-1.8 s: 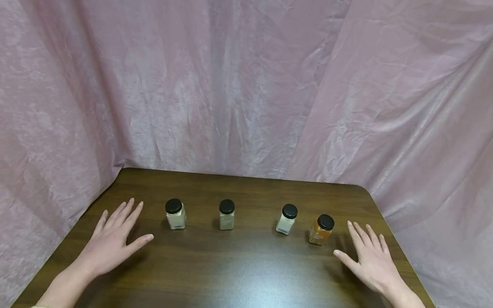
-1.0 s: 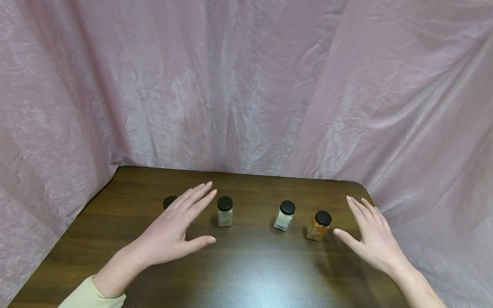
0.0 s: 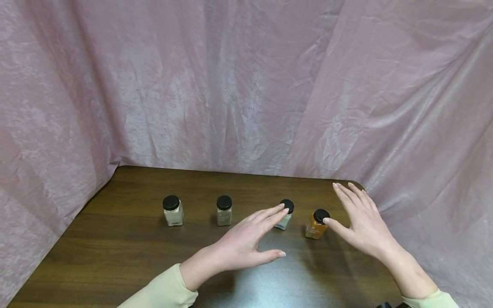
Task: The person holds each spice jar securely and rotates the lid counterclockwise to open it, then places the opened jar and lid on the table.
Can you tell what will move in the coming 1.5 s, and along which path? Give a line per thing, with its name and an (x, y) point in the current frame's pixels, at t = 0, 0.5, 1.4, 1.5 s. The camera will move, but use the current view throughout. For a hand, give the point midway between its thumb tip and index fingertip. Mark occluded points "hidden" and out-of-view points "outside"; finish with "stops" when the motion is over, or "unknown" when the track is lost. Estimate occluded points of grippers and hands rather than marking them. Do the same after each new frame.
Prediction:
left hand: (284, 230) (304, 230) (308, 222) (308, 222)

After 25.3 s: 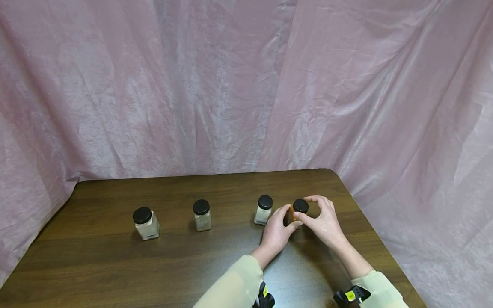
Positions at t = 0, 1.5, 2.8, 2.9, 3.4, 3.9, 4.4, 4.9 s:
black lid of the orange spice jar: (300, 206) (300, 206) (301, 206) (300, 206) (301, 205) (301, 205) (304, 202) (311, 203)
right hand: (297, 206) (296, 205) (297, 207) (297, 207) (296, 207) (296, 206) (298, 202) (306, 202)

